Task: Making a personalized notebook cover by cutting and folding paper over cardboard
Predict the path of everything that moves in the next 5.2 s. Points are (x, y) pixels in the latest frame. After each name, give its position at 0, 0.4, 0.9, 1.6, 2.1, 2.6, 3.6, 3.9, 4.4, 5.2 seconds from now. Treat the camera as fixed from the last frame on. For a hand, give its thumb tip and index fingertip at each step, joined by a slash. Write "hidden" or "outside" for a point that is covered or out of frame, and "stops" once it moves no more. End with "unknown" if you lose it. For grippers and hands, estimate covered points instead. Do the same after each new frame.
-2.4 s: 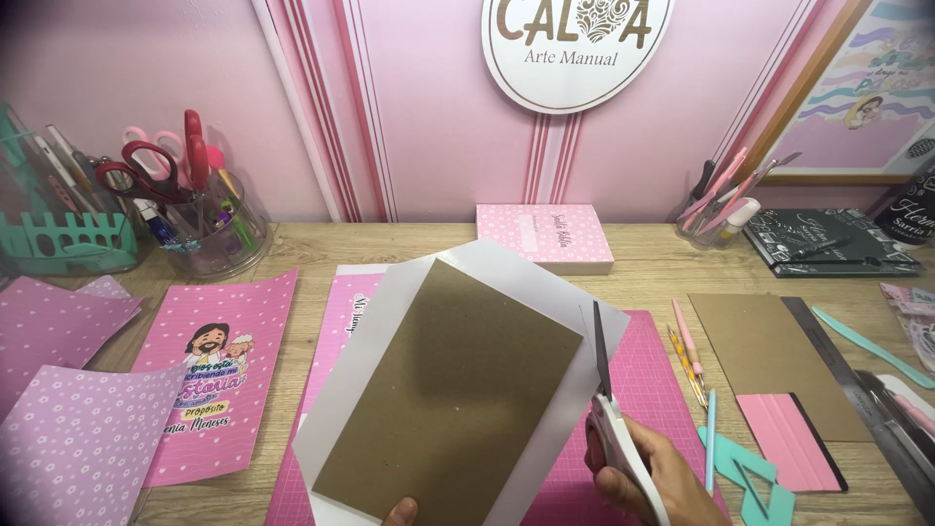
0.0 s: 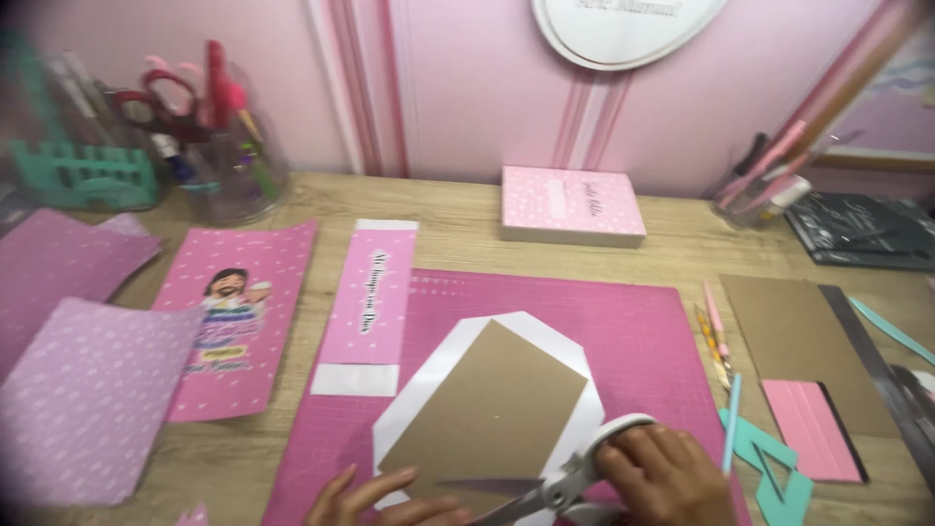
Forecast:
cardboard panel backed with pink dotted paper: (486, 416) (485, 423) (485, 423) (525, 424) (540, 406) (546, 406) (542, 409) (546, 401) (541, 381) (520, 377)
white and gray scissors: (555, 492) (721, 402) (878, 384) (860, 381) stops
pink scraper with black edge: (814, 430) (814, 430) (814, 430) (752, 398) (682, 410) (682, 410) (682, 410) (685, 402) (678, 426) (581, 481)
right hand: (579, 483)/(597, 454) (725, 445)/(730, 402) (919, 447)/outside (744, 389)/(771, 347) outside/(558, 498) (552, 493)/(559, 489) outside/(619, 471) (666, 420)/(701, 354) (668, 431)/(694, 386) (571, 510)/(583, 425)

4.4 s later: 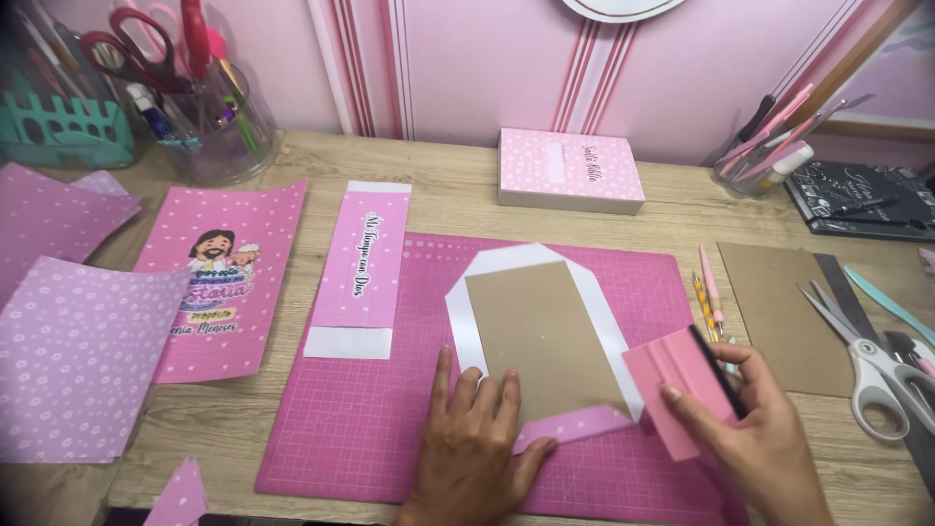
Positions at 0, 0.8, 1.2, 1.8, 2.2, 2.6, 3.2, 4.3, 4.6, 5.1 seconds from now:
cardboard panel backed with pink dotted paper: (542, 346) (522, 342) (519, 346) (514, 343) (514, 344) (517, 345) (518, 347) (517, 340) stops
pink scraper with black edge: (682, 390) (583, 440) (587, 433) (663, 400) (678, 406) (678, 403) (675, 400) (661, 427) (673, 405) (655, 409)
left hand: (560, 444)/(514, 372) (545, 440)/(524, 368) (539, 449)/(527, 371) (539, 451)/(579, 412) (616, 444)/(620, 385) (613, 443)/(620, 388) (615, 444)/(622, 387) (562, 416)/(570, 412) (563, 416)/(563, 416) (521, 420)/(572, 388)
right hand: (672, 395)/(699, 352) (571, 469)/(586, 388) (585, 460)/(604, 382) (642, 417)/(668, 346) (660, 428)/(679, 356) (661, 427)/(667, 360) (664, 431)/(669, 358) (647, 423)/(628, 373) (657, 436)/(667, 360) (633, 429)/(656, 351)

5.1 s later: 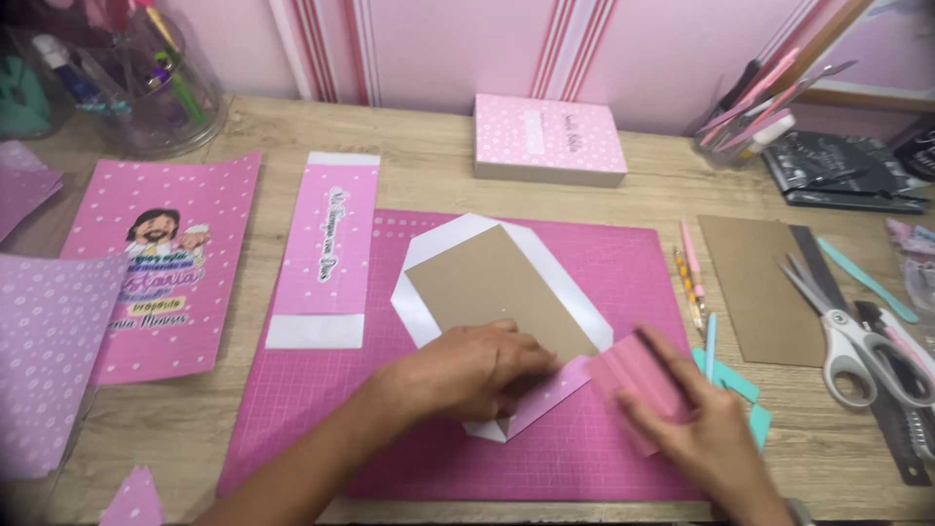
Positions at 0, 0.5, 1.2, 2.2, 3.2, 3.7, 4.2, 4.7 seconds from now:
cardboard panel backed with pink dotted paper: (501, 313) (499, 316) (500, 314) (499, 314) (501, 316) (501, 313) (505, 385) (506, 410)
pink scraper with black edge: (641, 386) (545, 453) (512, 457) hidden (496, 522) (682, 392) (693, 404) (693, 404)
left hand: (504, 402)/(556, 367) (498, 420)/(557, 351) (503, 417)/(556, 362) (504, 418)/(555, 362) (499, 423)/(552, 366) (407, 262)/(436, 240) (379, 423)/(390, 411) (509, 466)/(509, 459)
right hand: (618, 406)/(640, 326) (552, 477)/(567, 401) (544, 468)/(539, 430) (527, 497)/(507, 427) (519, 492)/(552, 459) (626, 415)/(628, 404) (574, 362)/(577, 302) (510, 376)/(479, 321)

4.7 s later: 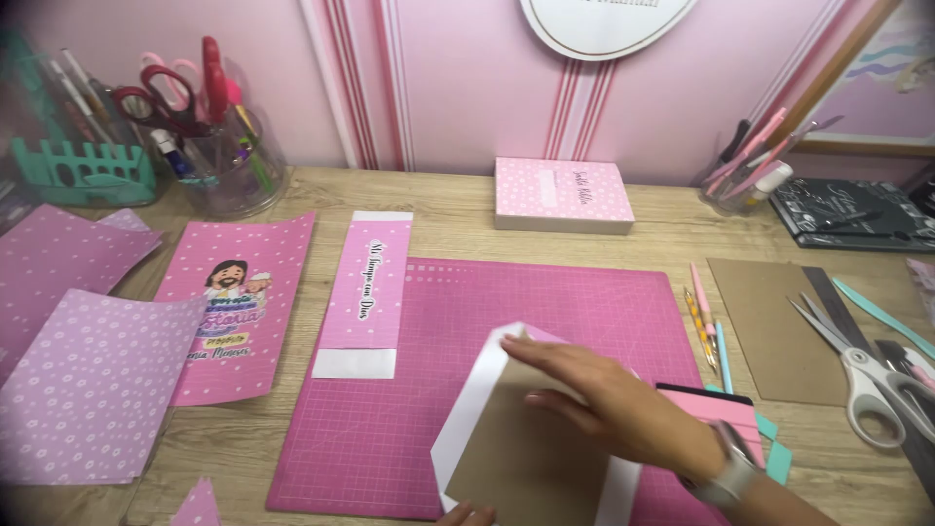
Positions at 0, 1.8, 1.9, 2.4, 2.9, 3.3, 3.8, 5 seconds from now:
cardboard panel backed with pink dotted paper: (533, 446) (516, 389) (514, 385) (529, 370) stops
pink scraper with black edge: (711, 424) (711, 424) (691, 419) (684, 424) (640, 423) (582, 426) (588, 421) (523, 426)
left hand: (539, 506)/(538, 499) (478, 497)/(517, 429) (474, 501)/(514, 424) (553, 487)/(541, 414) (550, 481)/(547, 407) (551, 479)/(549, 402) (549, 480)/(550, 407) (531, 457)/(581, 416)
right hand: (535, 409)/(506, 359) (643, 478)/(627, 426) (693, 454)/(678, 389) (666, 420)/(684, 385) (634, 437)/(660, 388) (586, 466)/(601, 388) (589, 449)/(603, 387) (531, 462)/(542, 460)

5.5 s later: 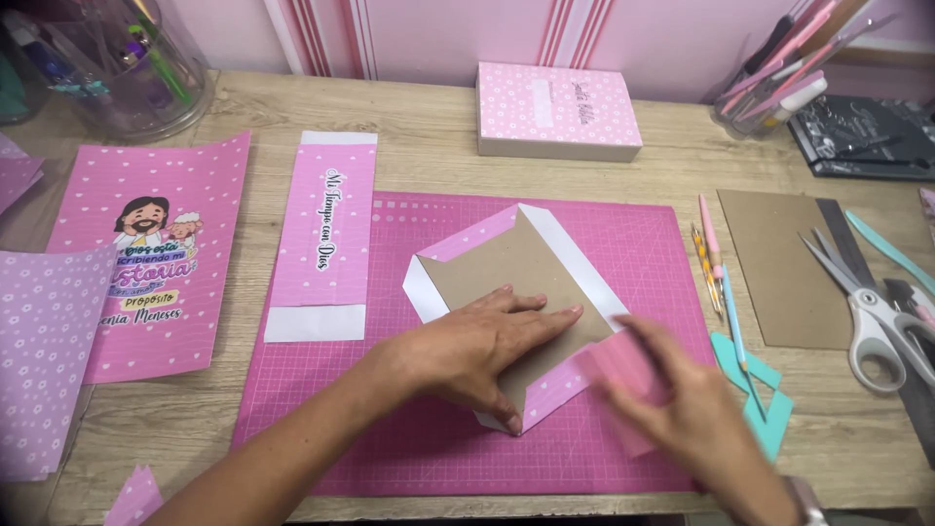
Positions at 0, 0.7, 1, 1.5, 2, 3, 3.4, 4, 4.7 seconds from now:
pink scraper with black edge: (628, 387) (620, 403) (666, 367) (689, 373) (686, 376) (685, 372) (680, 373) (639, 391) (567, 444)
left hand: (514, 439)/(576, 315) (541, 427)/(571, 363) (539, 428)/(581, 358) (576, 380)/(620, 361) (578, 385)/(622, 364) (584, 382)/(622, 362) (588, 376)/(615, 361) (593, 381)/(606, 354) (508, 412)/(563, 338)
right hand: (598, 393)/(615, 321) (606, 418)/(623, 339) (637, 380)/(666, 303) (664, 390)/(682, 324) (662, 396)/(679, 329) (665, 396)/(680, 329) (656, 390)/(669, 331) (665, 412)/(607, 376) (555, 470)/(570, 385)

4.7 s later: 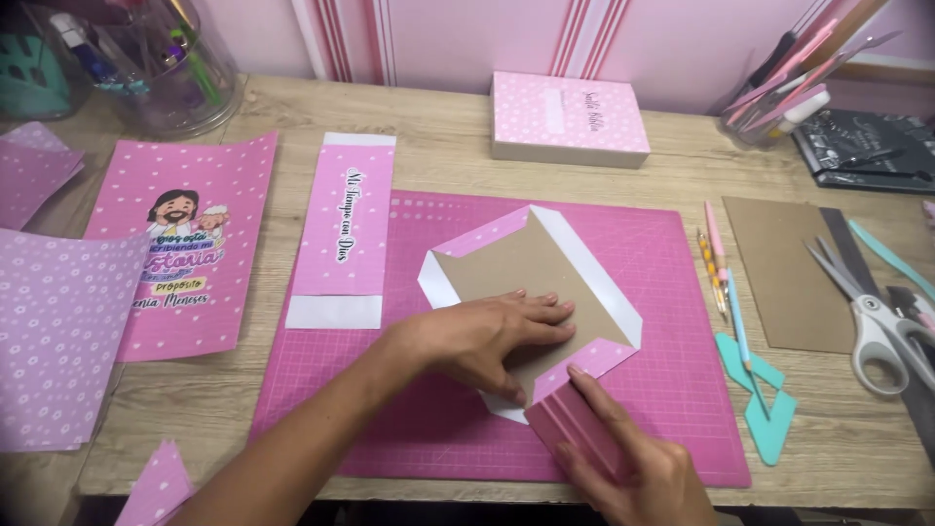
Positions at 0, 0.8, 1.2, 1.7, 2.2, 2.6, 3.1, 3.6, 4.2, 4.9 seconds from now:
cardboard panel backed with pink dotted paper: (529, 307) (528, 305) (528, 302) (530, 305) (531, 303) (530, 306) (531, 307) (530, 306) (536, 309) (559, 336)
pink scraper with black edge: (579, 431) (545, 443) (527, 450) (565, 439) (581, 434) (542, 453) (544, 462) (588, 452) (733, 373) (541, 271)
light blue pen tool: (738, 319) (738, 319) (738, 319) (738, 319) (738, 319) (738, 319) (738, 319) (738, 319) (767, 305) (771, 302)
teal corner cutting guide: (758, 394) (758, 394) (758, 394) (758, 394) (758, 394) (758, 394) (758, 394) (758, 394) (834, 377) (811, 379)
left hand: (521, 400)/(576, 331) (520, 406)/(576, 330) (515, 407)/(575, 330) (516, 406)/(575, 331) (514, 403)/(575, 332) (517, 409)/(575, 335) (518, 408)/(576, 337) (521, 414)/(578, 335) (470, 268)/(496, 248) (496, 323)/(483, 260)
right hand: (567, 456)/(583, 374) (553, 475)/(532, 415) (519, 468)/(484, 428) (570, 471)/(549, 404) (576, 465)/(587, 382) (561, 464)/(514, 422) (547, 501)/(518, 440) (584, 465)/(593, 387) (730, 372)/(747, 317) (524, 282)/(536, 216)

